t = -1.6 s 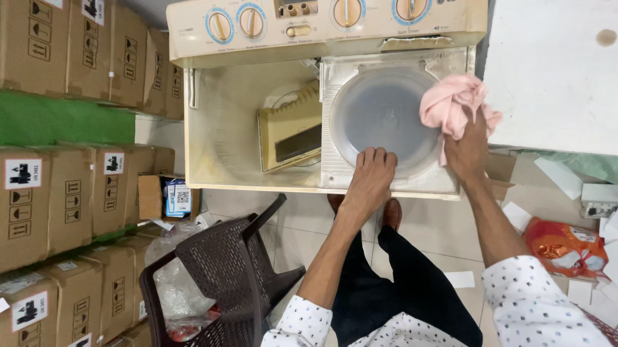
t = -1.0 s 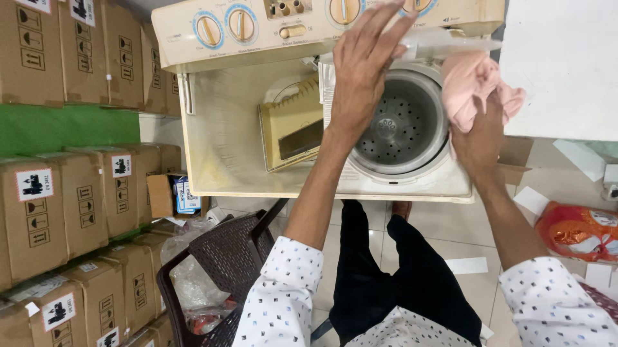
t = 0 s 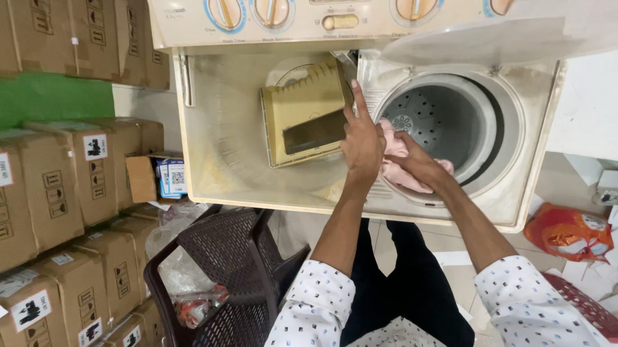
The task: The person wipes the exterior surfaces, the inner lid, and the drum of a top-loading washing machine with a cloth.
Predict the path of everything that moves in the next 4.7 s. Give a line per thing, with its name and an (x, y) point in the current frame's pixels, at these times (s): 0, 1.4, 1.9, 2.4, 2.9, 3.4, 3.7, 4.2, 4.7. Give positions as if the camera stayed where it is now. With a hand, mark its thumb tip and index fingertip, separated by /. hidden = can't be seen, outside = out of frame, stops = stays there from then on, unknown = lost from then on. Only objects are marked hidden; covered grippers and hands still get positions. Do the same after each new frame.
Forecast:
pink cloth: (404, 162) (393, 164) (387, 156) (399, 166) (406, 168) (414, 165) (383, 145) (406, 168) (420, 165)
left hand: (381, 125)/(351, 82) (360, 116)/(342, 72) (356, 119)/(339, 75) (356, 120)/(340, 74) (359, 123)/(340, 77) (361, 123)/(339, 77) (372, 115)/(339, 76) (360, 122)/(341, 75) (367, 130)/(343, 79)
right hand: (386, 157)/(391, 136) (385, 159)/(376, 135) (383, 160)/(373, 134) (384, 163)/(376, 142) (394, 165)/(383, 145) (416, 172)/(399, 150) (378, 154)/(376, 126) (397, 173)/(383, 143) (419, 178)/(398, 154)

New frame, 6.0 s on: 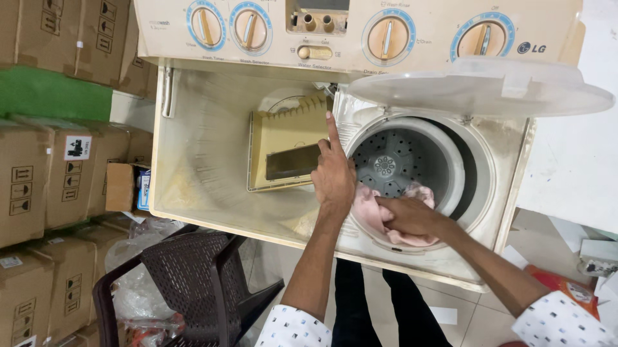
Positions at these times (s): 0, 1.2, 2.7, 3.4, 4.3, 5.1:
pink cloth: (388, 212) (407, 210) (376, 207) (365, 196) (386, 149) (403, 164)
right hand: (389, 223)/(377, 196) (414, 225)/(391, 202) (367, 210)/(359, 185) (362, 205)/(361, 177) (402, 129)/(391, 126) (389, 180)/(385, 172)

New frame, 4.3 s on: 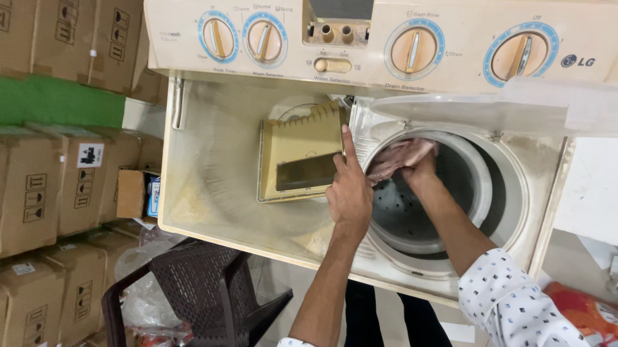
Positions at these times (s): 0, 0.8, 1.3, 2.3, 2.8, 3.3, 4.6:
pink cloth: (401, 157) (419, 173) (405, 175) (391, 173) (395, 207) (419, 181) (406, 208)
right hand: (419, 137)/(406, 133) (404, 189)/(400, 180) (386, 180)/(381, 167) (383, 173)/(384, 163) (385, 208)/(382, 201) (400, 181)/(402, 175) (385, 209)/(387, 207)

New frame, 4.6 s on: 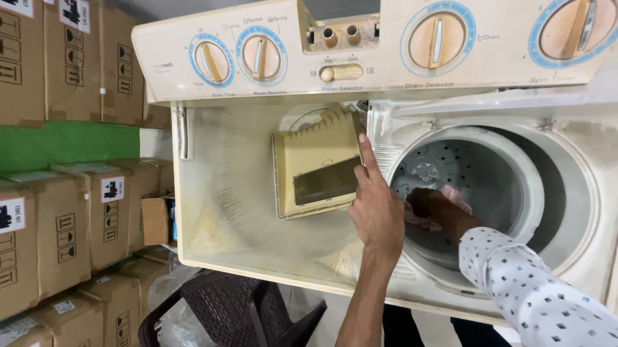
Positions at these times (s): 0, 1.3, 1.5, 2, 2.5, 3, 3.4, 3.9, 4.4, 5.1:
pink cloth: (436, 208) (445, 149) (453, 151) (466, 223) (469, 214) (467, 160) (420, 209) (448, 151) (442, 159) (442, 202)
right hand: (413, 212)/(414, 209) (456, 154)/(450, 137) (461, 157)/(454, 143) (472, 222)/(448, 214) (452, 214)/(453, 214) (485, 144)/(480, 137) (415, 209)/(406, 196) (451, 157)/(448, 142) (435, 167)/(433, 155) (433, 192)/(427, 184)

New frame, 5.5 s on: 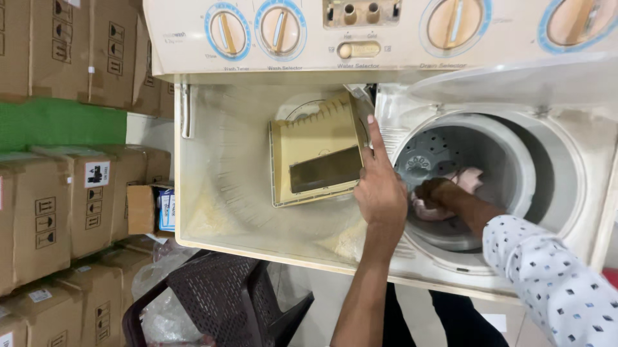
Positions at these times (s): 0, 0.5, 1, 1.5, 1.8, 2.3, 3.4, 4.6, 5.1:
pink cloth: (446, 195) (449, 167) (462, 234) (417, 208) (418, 120) (442, 245) (410, 129) outside (586, 257)
translucent round inner lid: (517, 82) (517, 82) (517, 82) (517, 82) (517, 82) (517, 82) (517, 82) outside outside
left hand: (392, 175)/(366, 119) (400, 158)/(360, 116) (388, 146)/(367, 114) (350, 230)/(347, 211) (353, 231)/(353, 213) (369, 335)/(392, 306) unknown
right hand: (426, 189)/(421, 183) (482, 147)/(459, 136) (477, 251)/(456, 227) (388, 228)/(381, 200) (391, 132)/(379, 103) (416, 290)/(387, 260) (384, 164)/(365, 131) outside (584, 317)/(581, 281)

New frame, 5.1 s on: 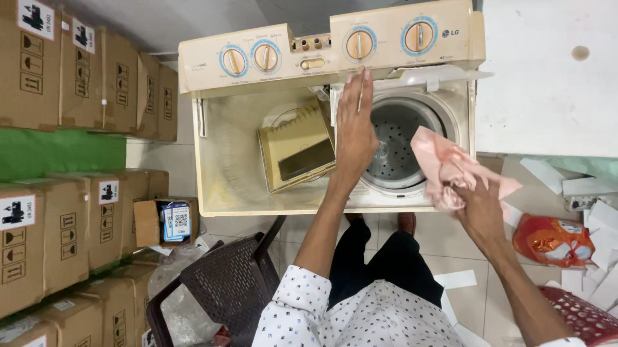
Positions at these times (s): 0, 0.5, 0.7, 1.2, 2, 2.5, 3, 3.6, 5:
pink cloth: (456, 173) (475, 213) (450, 127) (407, 119) (409, 176) (417, 184) (395, 147) (393, 110) (435, 163)
translucent round inner lid: (425, 77) (399, 140) stops
left hand: (359, 127)/(367, 76) (349, 176)/(351, 161) (355, 174)/(356, 164) (354, 175)/(342, 154) (346, 179)/(333, 150) (420, 198)/(407, 153) (399, 161)/(371, 146) (349, 161)/(327, 148) (343, 159)/(327, 149)
right hand: (461, 207)/(456, 187) (502, 216)/(494, 206) (439, 174)/(438, 139) (371, 132)/(374, 113) (395, 203)/(383, 188) (423, 172)/(407, 162) (393, 183)/(389, 152) (381, 130)/(375, 105) (417, 178)/(418, 160)

